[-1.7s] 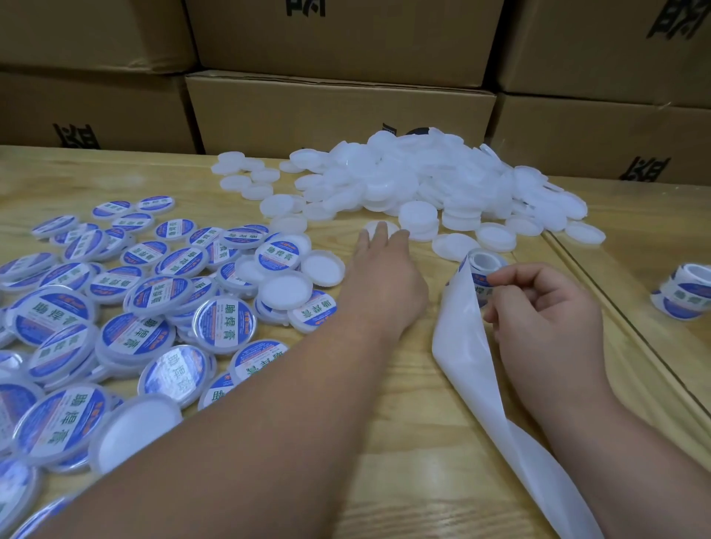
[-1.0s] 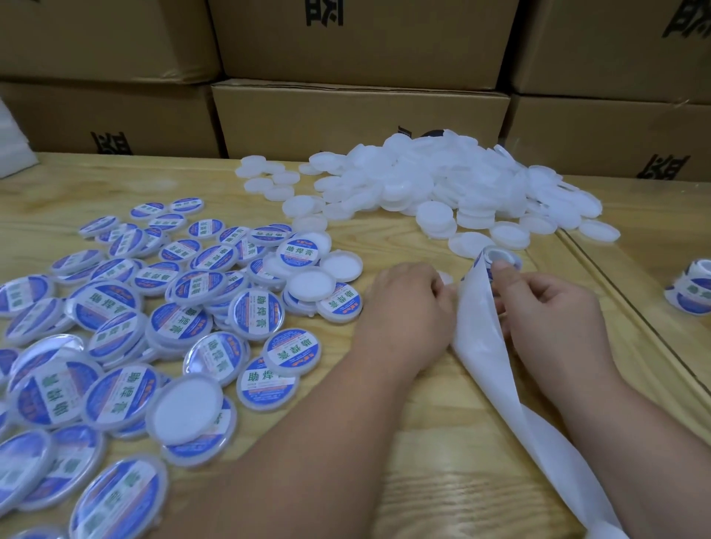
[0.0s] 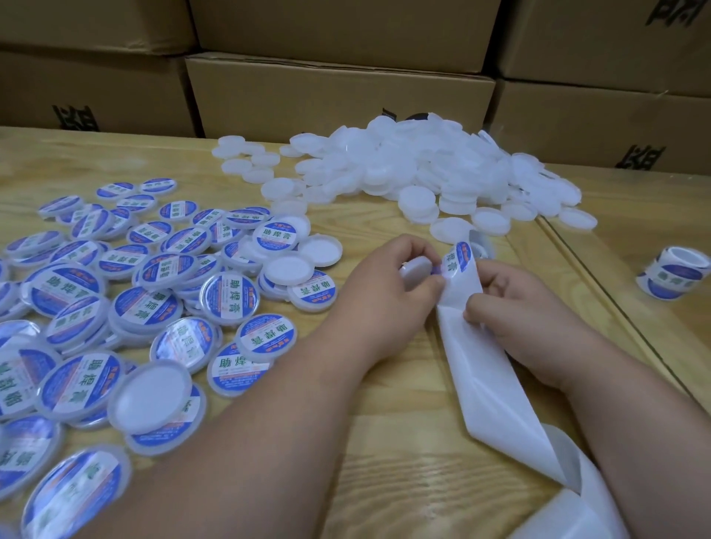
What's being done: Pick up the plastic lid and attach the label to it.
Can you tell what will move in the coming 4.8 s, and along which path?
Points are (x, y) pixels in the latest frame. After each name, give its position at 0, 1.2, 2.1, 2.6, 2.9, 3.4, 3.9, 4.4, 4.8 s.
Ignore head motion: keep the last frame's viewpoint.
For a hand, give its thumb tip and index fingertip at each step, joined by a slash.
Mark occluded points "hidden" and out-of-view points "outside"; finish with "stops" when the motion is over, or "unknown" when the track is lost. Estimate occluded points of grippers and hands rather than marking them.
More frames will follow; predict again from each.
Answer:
round translucent plastic lid: (416, 270) (413, 271) (364, 244) (385, 252) (386, 253) (398, 270) (398, 256) (413, 261) (414, 262)
round blue printed label: (457, 260) (453, 263) (414, 237) (439, 254) (440, 255) (452, 232) (415, 263) stops
label roll with white backing strip: (463, 283) (457, 297) (451, 275) (459, 273) stops
left hand: (443, 274)/(441, 263) (447, 266)/(457, 271) (396, 239)/(409, 222) (419, 253)/(436, 248) (419, 255)/(436, 250) (384, 232)/(414, 225) (384, 232)/(427, 227) (407, 252)/(441, 234) (410, 253)/(444, 235)
right hand: (469, 314)/(432, 297) (446, 275)/(445, 270) (467, 267)/(471, 238) (459, 261)/(461, 236) (460, 261)/(459, 230) (464, 252)/(465, 249) (433, 267)/(470, 220) (431, 266)/(466, 225) (429, 267)/(463, 226)

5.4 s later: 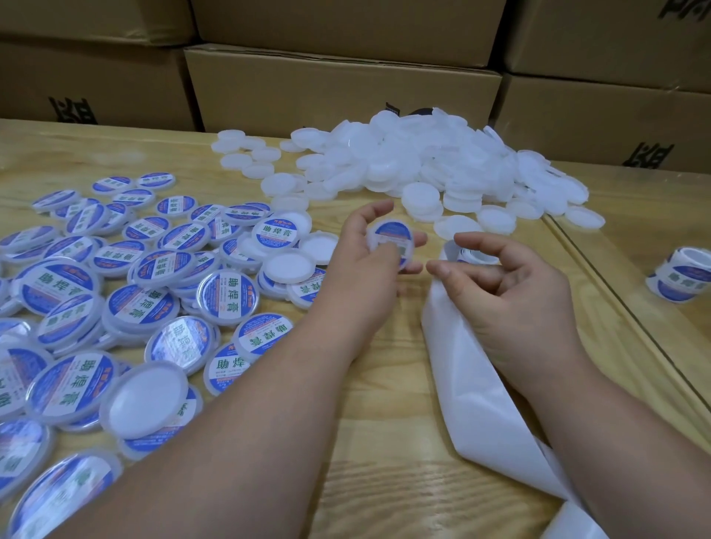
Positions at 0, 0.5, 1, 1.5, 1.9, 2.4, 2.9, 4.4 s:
round translucent plastic lid: (390, 242) (379, 238) (313, 212) (327, 226) (337, 236) stops
round blue printed label: (390, 242) (381, 238) (313, 212) (327, 225) (337, 235) stops
label roll with white backing strip: (448, 306) (448, 306) (448, 306) (448, 306) (448, 306) (448, 306) (448, 306) (468, 299)
left hand: (392, 252)/(400, 200) (366, 204)/(381, 206) (331, 220)/(269, 182) (354, 218)/(340, 174) (417, 270)/(440, 254) (414, 276)/(426, 230) (424, 286)/(421, 228) (417, 274)/(435, 240)
right hand: (439, 263)/(456, 236) (475, 251)/(479, 250) (482, 248)/(486, 251) (520, 237)/(516, 245) (528, 231)/(529, 219) (456, 163)/(475, 148) (417, 182)/(422, 170) (477, 323)/(495, 343)

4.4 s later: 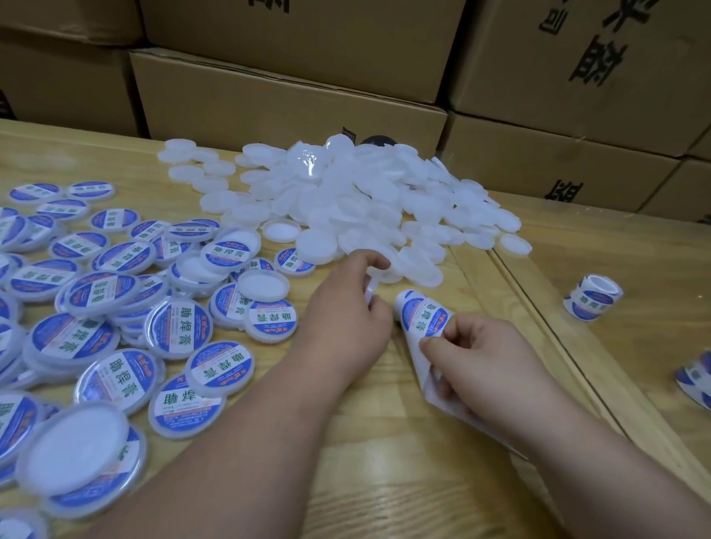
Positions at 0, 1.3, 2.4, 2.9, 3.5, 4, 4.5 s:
round translucent plastic lid: (371, 289) (382, 299) (387, 303) (351, 276) (364, 298) (375, 284) (384, 292)
round blue printed label: (428, 319) (418, 294) (419, 297) (388, 276) (424, 268) (386, 292) (386, 292)
label roll with white backing strip: (420, 325) (423, 288) (424, 286) (432, 291) (439, 285) stops
left hand: (373, 299)/(390, 267) (410, 302)/(420, 289) (409, 299)/(422, 287) (361, 271)/(385, 250) (354, 267)/(374, 239) (354, 258)/(384, 256) (376, 284)/(395, 262)
right hand: (427, 346)/(443, 366) (408, 305)/(409, 306) (410, 302)/(414, 308) (437, 299)/(452, 274) (427, 293)/(428, 291) (396, 302)/(436, 266) (404, 293)/(436, 268)

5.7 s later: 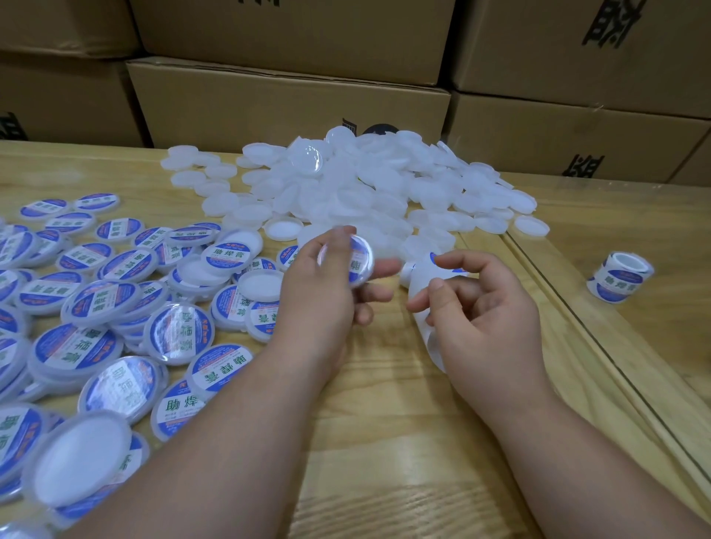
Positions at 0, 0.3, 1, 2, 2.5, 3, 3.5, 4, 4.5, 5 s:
round translucent plastic lid: (349, 260) (309, 245) (209, 261) stops
round translucent plastic lid: hidden hidden hidden hidden hidden (346, 247) (383, 319) (347, 277) (380, 300) (383, 305)
round blue printed label: (351, 260) (309, 244) (209, 260) stops
round blue printed label: hidden hidden hidden hidden hidden hidden (438, 268) (421, 274) (424, 289) (423, 289)
label roll with white backing strip: (428, 279) (428, 279) (428, 279) (428, 279) (430, 282) (427, 287) (426, 298) (421, 303) (422, 317) (421, 325)
left hand: (344, 227)/(357, 233) (312, 238)/(291, 214) (332, 244)/(337, 211) (346, 294)/(291, 234) (344, 255)/(327, 240) (355, 252)/(335, 226) (391, 317)/(409, 311) (366, 260)/(369, 255) (417, 301)/(414, 272) (420, 298)/(424, 290)
right hand: (435, 283)/(435, 265) (436, 280)/(436, 264) (463, 270)/(472, 266) (459, 280)/(465, 269) (456, 268)/(468, 292) (443, 271)/(449, 287) (443, 305)/(455, 312) (433, 306)/(425, 312) (425, 322)/(420, 328) (418, 300)/(411, 304)

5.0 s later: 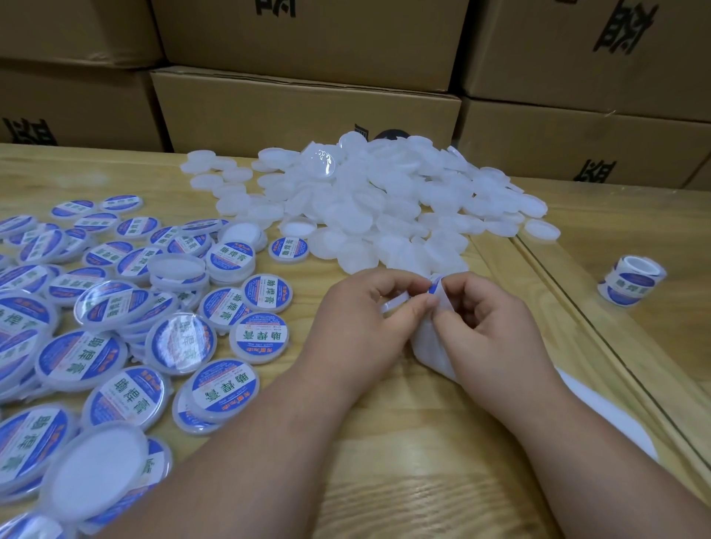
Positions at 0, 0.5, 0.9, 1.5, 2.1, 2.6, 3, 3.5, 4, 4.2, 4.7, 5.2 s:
round translucent plastic lid: (394, 302) (357, 280) (360, 284) (375, 291) (389, 284) (392, 289) (390, 290) (364, 273) (342, 258) (295, 252) (284, 253) (272, 254)
round translucent plastic lid: hidden hidden hidden hidden hidden hidden hidden hidden hidden (357, 258) (357, 258) (378, 285)
round blue printed label: (433, 287) (409, 271) (417, 278) (443, 252) (388, 293) (394, 289) (393, 290) (365, 271) (344, 257) (296, 251) hidden hidden
label roll with white backing strip: (431, 320) (444, 292) (430, 290) stops
left hand: (430, 296)/(434, 288) (383, 266)/(396, 247) (390, 268)/(406, 260) (355, 269)/(375, 238) (375, 270)/(399, 255) (385, 280)/(405, 256) (387, 282)/(407, 257) (386, 279)/(373, 241) (327, 241)/(330, 221) (318, 256)/(263, 220) (247, 229)/(181, 222) (382, 300)/(384, 256)
right hand: (428, 298)/(422, 301) (454, 294)/(471, 259) (436, 290)/(439, 269) (454, 271)/(462, 269) (408, 298)/(443, 252) (417, 291)/(448, 252) (415, 293)/(448, 253) (444, 290)/(451, 258) (455, 293)/(455, 262) (457, 292)/(454, 263) (470, 280)/(475, 266) (472, 281)/(480, 278)

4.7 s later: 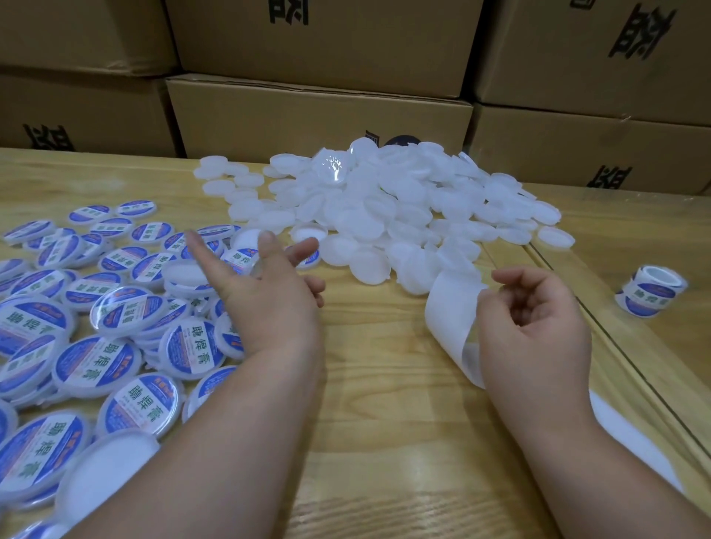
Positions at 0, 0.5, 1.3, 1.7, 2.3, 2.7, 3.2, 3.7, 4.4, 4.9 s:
round translucent plastic lid: (370, 266) (390, 294) (370, 285) (380, 291) (385, 294) (397, 302) (396, 302) (361, 283) (364, 285) (383, 280)
round blue printed label: hidden hidden hidden (442, 278) (447, 293) (434, 295) (425, 300) (399, 281) (421, 291) (437, 271)
label roll with white backing strip: (452, 301) (452, 301) (453, 302) (436, 308) (440, 327) (433, 348) (432, 347) (440, 301) (437, 328) (437, 328)
left hand: (261, 237)/(196, 230) (394, 309)/(397, 264) (396, 261)/(406, 278) (414, 286)/(411, 261) (421, 294)/(431, 284) (436, 305)/(442, 292) (433, 301)/(440, 293) (378, 281)/(404, 261) (391, 282)/(417, 285) (371, 255)/(401, 249)
right hand: (486, 291)/(491, 277) (487, 292)/(496, 289) (462, 299)/(498, 273) (428, 314)/(457, 295) (452, 309)/(439, 302) (436, 308)/(435, 305) (433, 306)/(429, 308) (477, 307)/(476, 287) (437, 308)/(439, 296) (446, 290)/(462, 282)

